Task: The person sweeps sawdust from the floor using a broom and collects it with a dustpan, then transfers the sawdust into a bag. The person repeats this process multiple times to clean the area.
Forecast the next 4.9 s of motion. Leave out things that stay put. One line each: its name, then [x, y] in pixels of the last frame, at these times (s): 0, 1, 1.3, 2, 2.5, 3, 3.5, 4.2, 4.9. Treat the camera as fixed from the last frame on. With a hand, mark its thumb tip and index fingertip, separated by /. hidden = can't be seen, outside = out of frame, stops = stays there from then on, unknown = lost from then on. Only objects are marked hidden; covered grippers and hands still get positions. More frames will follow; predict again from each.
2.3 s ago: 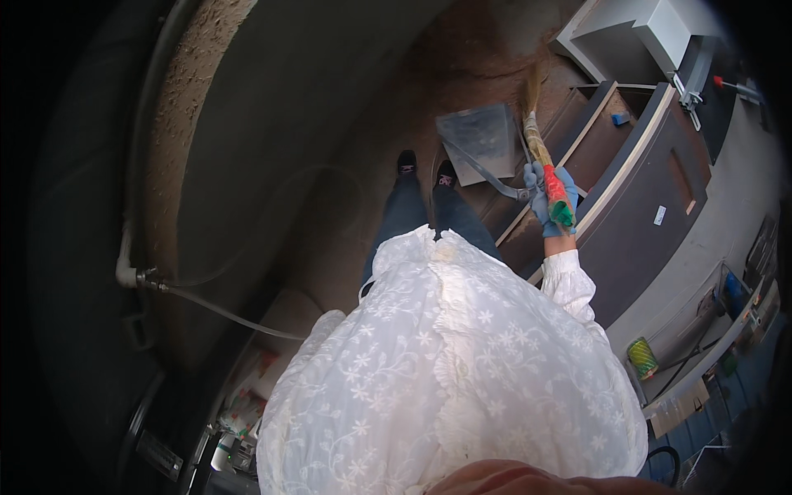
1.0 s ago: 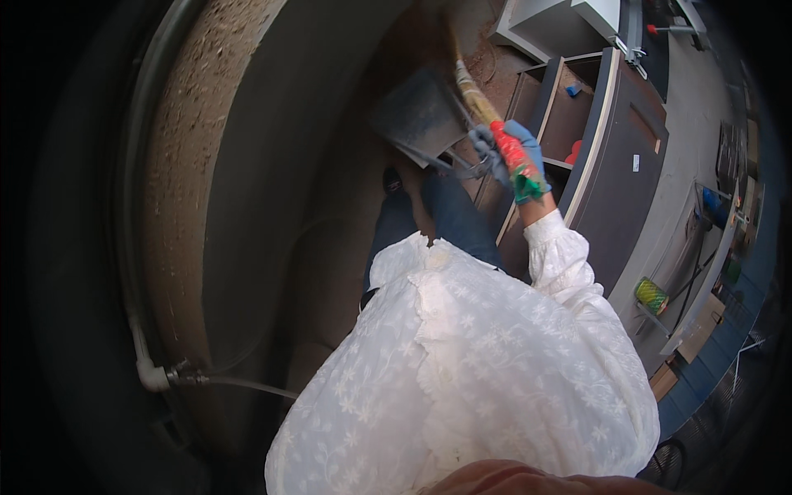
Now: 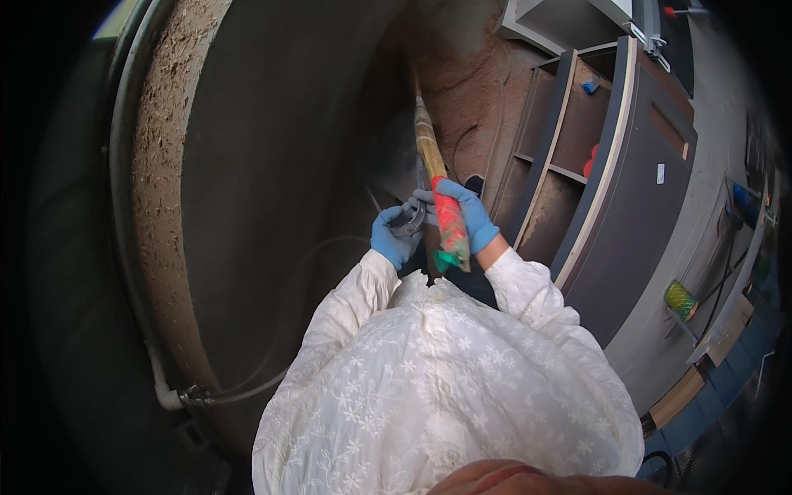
straw broom with red-wrapped handle: [427, 142] [464, 60] [453, 63] [434, 100] [430, 142] [443, 143] [466, 106] [480, 101] [465, 46]
long-handled metal dustpan: [394, 161] [391, 126] [389, 117] [378, 118] [367, 125] stops
left hand: [393, 207]/[405, 203] [367, 134]/[366, 140] [350, 123]/[356, 129] [370, 141]/[359, 139] [361, 154]/[353, 146] [359, 157]/[354, 153] [356, 161]/[354, 158] [355, 155]/[351, 150] [355, 159]/[350, 152]
right hand: [442, 181]/[425, 183] [457, 83]/[460, 81] [443, 87]/[439, 89] [449, 153]/[459, 152] [478, 192]/[483, 194] [505, 184]/[508, 172] [547, 162]/[540, 135] [566, 165]/[552, 134] [482, 91]/[488, 78]

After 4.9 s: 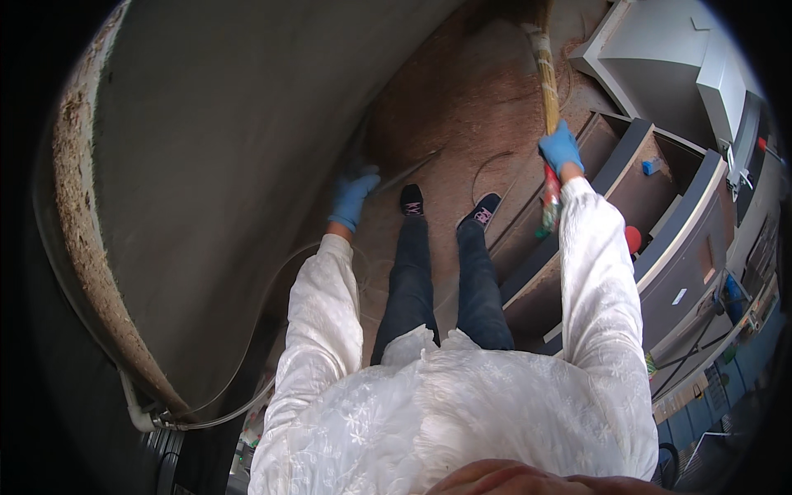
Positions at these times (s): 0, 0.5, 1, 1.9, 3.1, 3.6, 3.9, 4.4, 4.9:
straw broom with red-wrapped handle: [547, 77] [496, 96] [550, 102] [470, 164] [528, 201] [554, 162] [515, 186] [435, 226] [416, 300]
long-handled metal dustpan: [398, 139] [401, 139] [399, 139] [396, 142] [414, 142] [407, 167] [406, 161] [393, 166] [379, 184]
left hand: [373, 177]/[369, 162] [379, 180]/[370, 161] [378, 180]/[368, 161] [381, 182]/[369, 161] [365, 237]/[368, 222] [357, 209]/[364, 198] [368, 196]/[372, 191] [358, 207]/[365, 203] [351, 226]/[356, 214]
right hand: [547, 140]/[557, 124] [511, 173]/[516, 156] [544, 181]/[548, 172] [517, 240]/[525, 224] [553, 305]/[560, 270] [536, 197]/[535, 190] [491, 239]/[491, 243] [442, 276]/[444, 282] [471, 304]/[462, 303]

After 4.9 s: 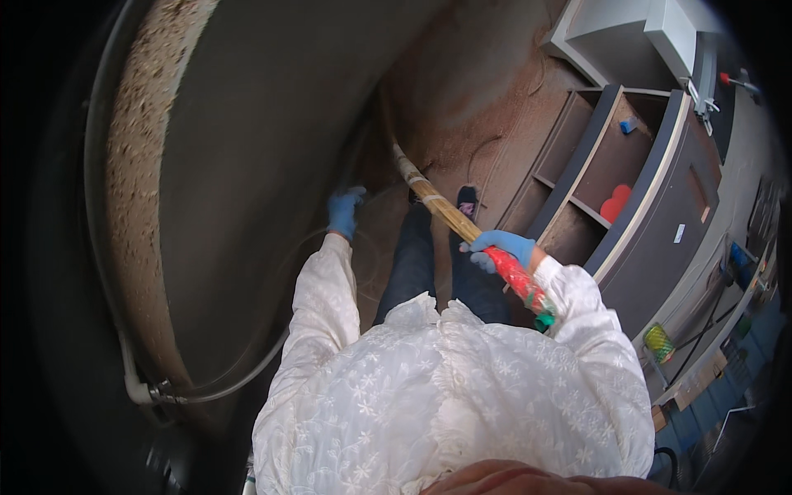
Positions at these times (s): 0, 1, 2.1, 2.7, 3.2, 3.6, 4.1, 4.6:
straw broom with red-wrapped handle: [421, 188] [450, 142] [264, 336] stops
long-handled metal dustpan: [381, 158] [386, 214] [351, 294] [344, 366] [319, 435] outside [326, 493] [330, 376]
left hand: [357, 199]/[361, 187] [366, 289]/[359, 271] [360, 379]/[360, 364] [348, 427]/[290, 394] [312, 472]/[304, 469] outside outside outside
right hand: [477, 245]/[468, 249] [447, 104]/[428, 120] [331, 305]/[310, 292] [313, 325]/[313, 308] [286, 392]/[254, 370] [272, 349]/[242, 307] [268, 294]/[248, 267] [277, 205]/[269, 195]

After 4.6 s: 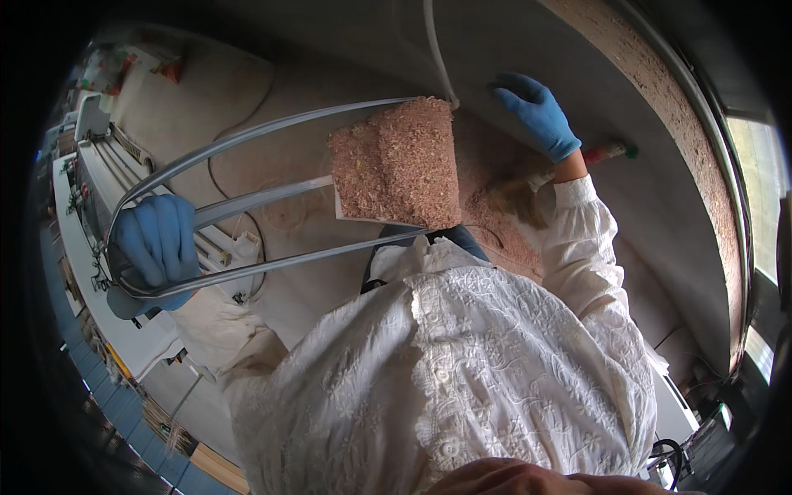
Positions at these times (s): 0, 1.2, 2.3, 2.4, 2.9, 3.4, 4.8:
long-handled metal dustpan: [396, 165] [412, 151] [383, 140] [352, 122] [238, 65] [189, 62] [127, 51]
left hand: [122, 320]/[155, 281] [221, 313]/[245, 310] [268, 306]/[300, 305] [249, 287]/[280, 286] [168, 181]/[197, 181] [110, 152]/[131, 149] unknown
right hand: [500, 93]/[498, 81] [611, 89]/[620, 75] [501, 52]/[491, 38] [467, 43]/[460, 37] [380, 38]/[381, 35] [347, 41]/[345, 40] [199, 22]/[204, 19]

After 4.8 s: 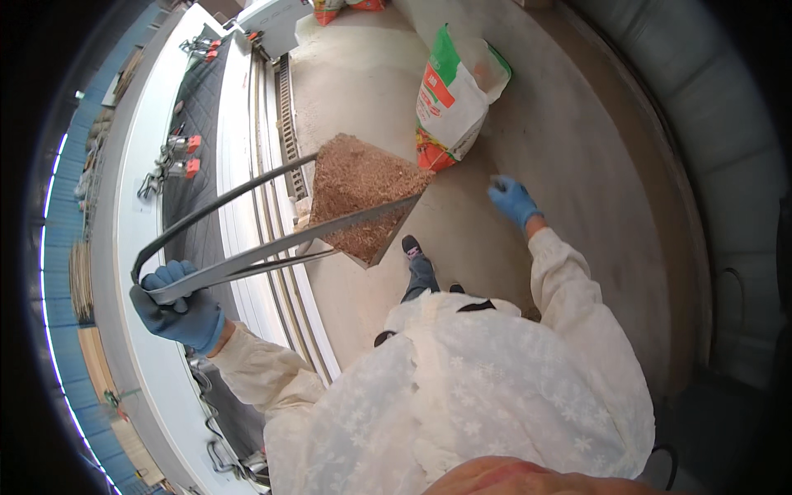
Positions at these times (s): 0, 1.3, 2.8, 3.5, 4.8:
long-handled metal dustpan: [365, 198] [350, 40] [377, 8] [361, 3] outside
white, green and orange sack: [455, 97] [459, 57] [456, 58] [455, 63] [446, 49]
left hand: [134, 295]/[167, 315] [107, 78]/[118, 86] unknown
right hand: [492, 193]/[495, 182] [438, 110]/[444, 92] [464, 96]/[470, 101] [455, 98]/[459, 103] [454, 74]/[459, 80]

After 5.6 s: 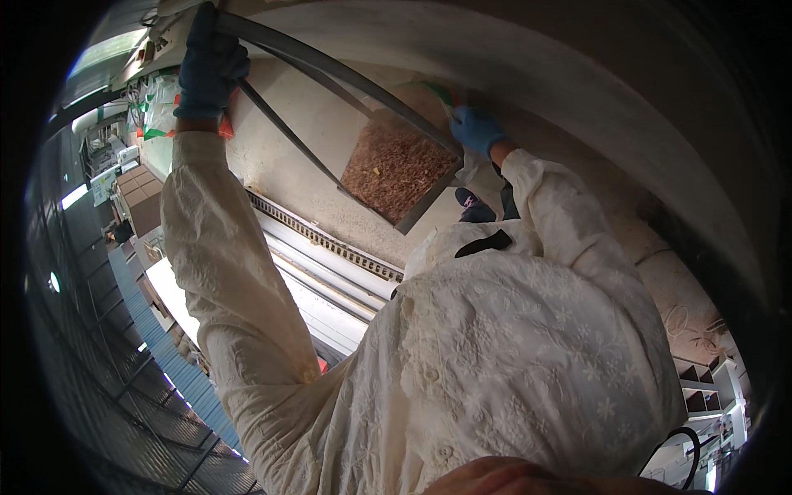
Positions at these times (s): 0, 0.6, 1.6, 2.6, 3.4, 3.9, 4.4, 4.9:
long-handled metal dustpan: [398, 171] [410, 168] [434, 161] [443, 182] [432, 200] [385, 216] [481, 327] [610, 392]
white, green and orange sack: [433, 105] [450, 109] [463, 107] [480, 115] [466, 128] [423, 78] stops
left hand: [203, 16]/[214, 38] [218, 20]/[244, 17] [304, 67]/[325, 77] [281, 76]/[305, 84] [253, 85]/[283, 87] [198, 191]/[222, 174] [414, 410]/[407, 352] [651, 391]/[648, 379]
right hand: [448, 121]/[455, 119] [423, 119]/[426, 117] [443, 113]/[446, 108] [445, 107]/[444, 105] [444, 119]/[442, 116] [454, 206]/[474, 181] [561, 283]/[564, 274] [585, 332]/[585, 325]

